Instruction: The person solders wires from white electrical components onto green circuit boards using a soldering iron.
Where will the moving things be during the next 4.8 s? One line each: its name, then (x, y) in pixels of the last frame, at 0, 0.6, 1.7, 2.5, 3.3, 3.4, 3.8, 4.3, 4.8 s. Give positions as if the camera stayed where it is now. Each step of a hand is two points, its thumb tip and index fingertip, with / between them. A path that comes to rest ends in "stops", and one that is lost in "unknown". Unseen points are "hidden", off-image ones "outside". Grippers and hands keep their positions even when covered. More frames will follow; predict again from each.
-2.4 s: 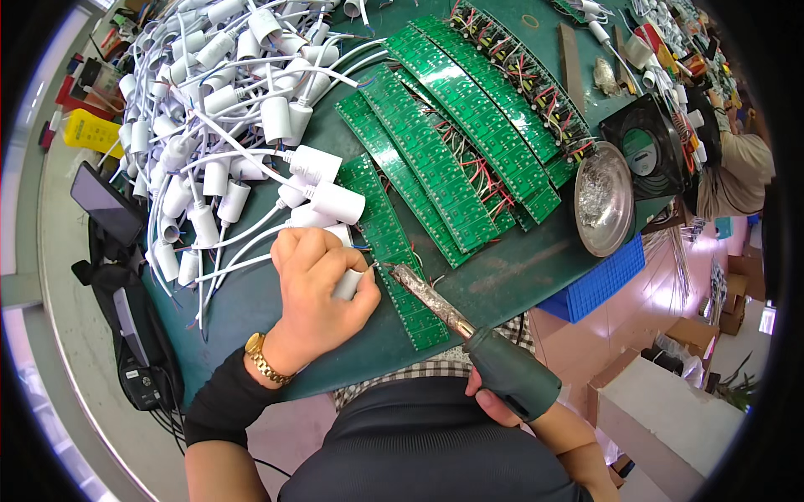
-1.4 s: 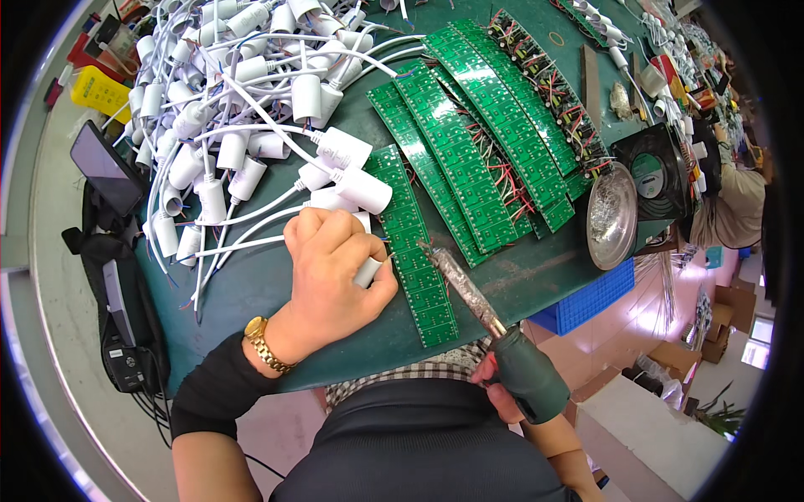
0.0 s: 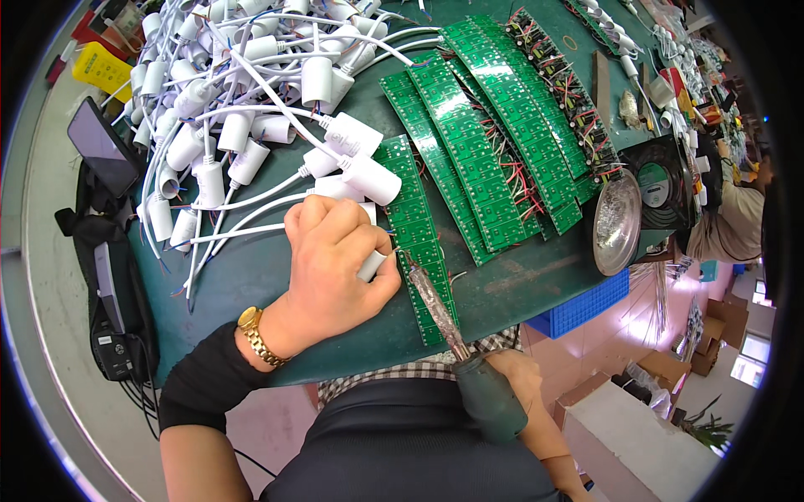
green soldering gun: (477, 379) (481, 379) (513, 366) (510, 354) (515, 367) (513, 369) (498, 365) (531, 358) (553, 312)
right hand: (472, 379)/(479, 360) (474, 380)/(480, 358) (471, 386)/(474, 368) (469, 372)/(472, 348) (477, 386)/(476, 359) (476, 388)/(476, 364) (467, 382)/(467, 373) (484, 382)/(484, 354) (498, 364)/(505, 316)

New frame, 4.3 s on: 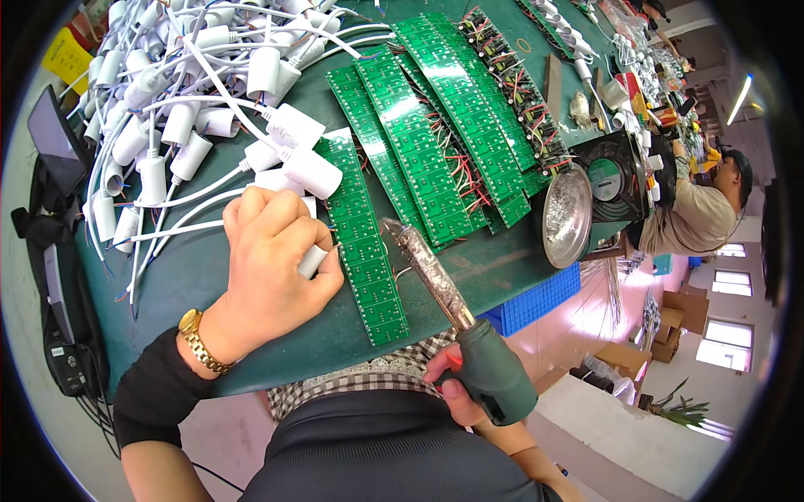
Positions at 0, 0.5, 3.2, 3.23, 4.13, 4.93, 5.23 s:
green soldering gun: (485, 354) (504, 305) (466, 340) (467, 340) (472, 374) (466, 371) (498, 324)
right hand: (439, 381)/(436, 352) (451, 361)/(453, 312) (412, 369)/(410, 347) (412, 369)/(410, 347) (427, 405)/(432, 370) (420, 395)/(422, 371) (467, 379)/(443, 334)

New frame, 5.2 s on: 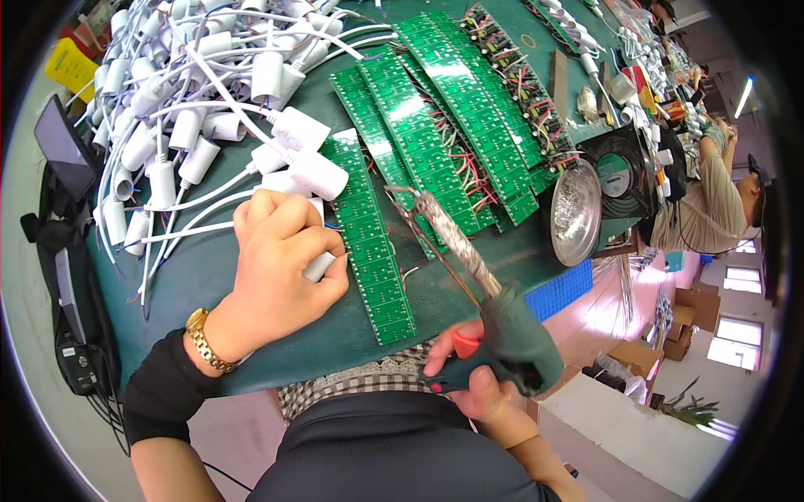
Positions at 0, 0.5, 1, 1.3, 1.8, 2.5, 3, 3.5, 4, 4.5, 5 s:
green soldering gun: (507, 324) (496, 307) (492, 300) (484, 307) (487, 308) (488, 304) (477, 304) (472, 305) (505, 344) (472, 377) (457, 378)
white lamp socket with cable: (319, 266) (317, 266) (325, 265) (325, 265) (326, 269) (327, 227) stops
white lamp socket with cable: hidden hidden hidden hidden hidden (139, 144) (63, 111) (72, 280) (321, 267) (324, 283) (321, 284)
left hand: (328, 260)/(331, 254) (327, 260)/(329, 255) (332, 259)/(335, 253) (333, 259)/(334, 253) (300, 310)/(308, 260) (166, 185)/(149, 167) (70, 120)/(67, 95) (17, 259)/(76, 202) (342, 285)/(350, 274) (334, 277)/(338, 272) (332, 277)/(335, 272)
right hand: (475, 379)/(453, 333) (487, 372)/(440, 313) (501, 372)/(435, 309) (492, 371)/(427, 313) (492, 368)/(429, 310) (490, 366)/(434, 311) (479, 368)/(425, 315) (471, 371)/(422, 311) (489, 409)/(456, 345) (448, 426)/(434, 377) (434, 417)/(429, 388)

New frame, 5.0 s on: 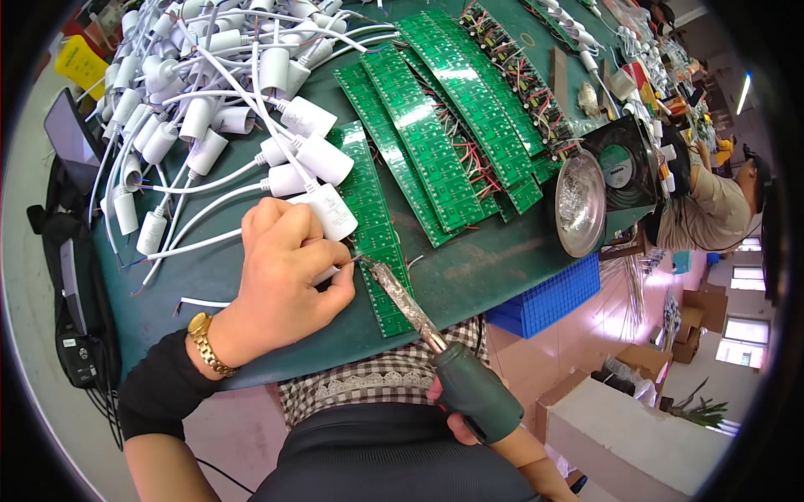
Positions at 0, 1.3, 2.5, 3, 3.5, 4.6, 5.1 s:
green soldering gun: (464, 375) (496, 368) (497, 378) (530, 306) (501, 289) (489, 306) (478, 303)
white lamp socket with cable: (324, 275) (330, 277) (332, 278) (334, 276) hidden (312, 251) (312, 251)
white lamp socket with cable: hidden hidden hidden hidden hidden (62, 123) (333, 308)
left hand: (336, 268)/(339, 262) (344, 272)/(340, 267) (345, 272)/(339, 270) (346, 270)/(343, 268) (346, 271)/(352, 242) (41, 127)/(57, 96) (356, 315)/(358, 290)
right hand: (440, 416)/(435, 385) (469, 414)/(458, 362) (454, 373)/(448, 376) (494, 361)/(482, 309) (458, 342)/(452, 293) (445, 354)/(441, 302) (430, 354)/(429, 302)

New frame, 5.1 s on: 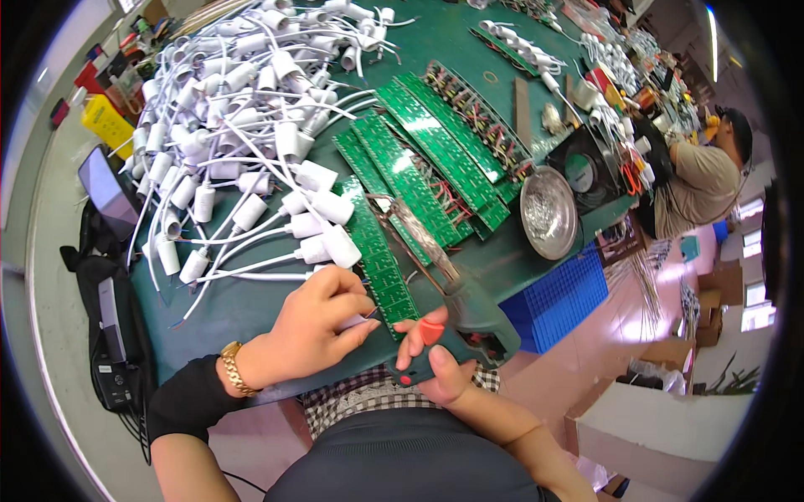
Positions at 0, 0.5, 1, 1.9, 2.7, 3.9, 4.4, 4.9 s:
green soldering gun: (467, 307) (463, 312) (466, 329) (472, 385) (483, 390) (493, 383) (481, 381) (496, 382)
left hand: (371, 328)/(370, 306) (352, 314)/(364, 304) (360, 308)/(362, 298) stops
right hand: (433, 353)/(429, 312) (429, 360)/(421, 317) (427, 380)/(421, 334) (458, 402)/(450, 396) (455, 405)/(454, 386) (459, 412)/(458, 382) (454, 412)/(451, 401) (458, 413)/(461, 389)

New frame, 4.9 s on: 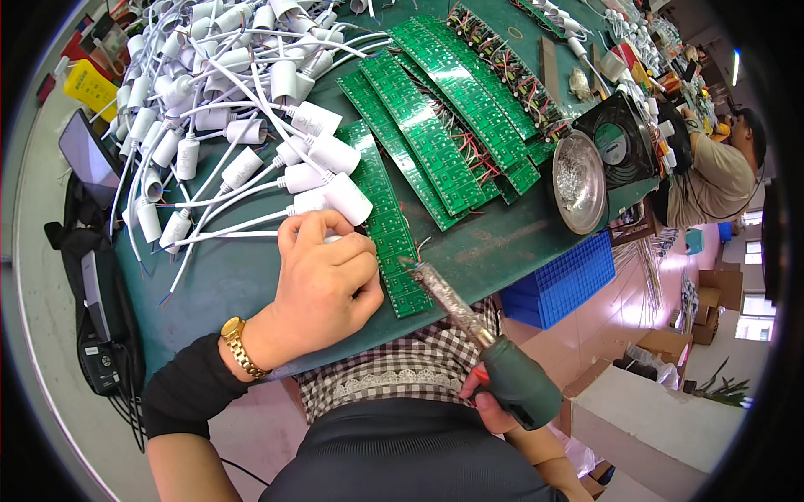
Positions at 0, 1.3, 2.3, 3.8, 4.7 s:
green soldering gun: (509, 366) (501, 280) (548, 305) (532, 317) (523, 354)
white lamp socket with cable: hidden hidden (175, 95) (342, 285) hidden
left hand: (362, 276)/(367, 276) (367, 287)/(371, 277) (167, 107)/(174, 75) (363, 304)/(378, 282) (358, 289)/(364, 288)
right hand: (466, 399)/(470, 371) (456, 337)/(456, 284) (508, 343)/(512, 293) (489, 363)/(493, 315) (471, 399)/(487, 350)

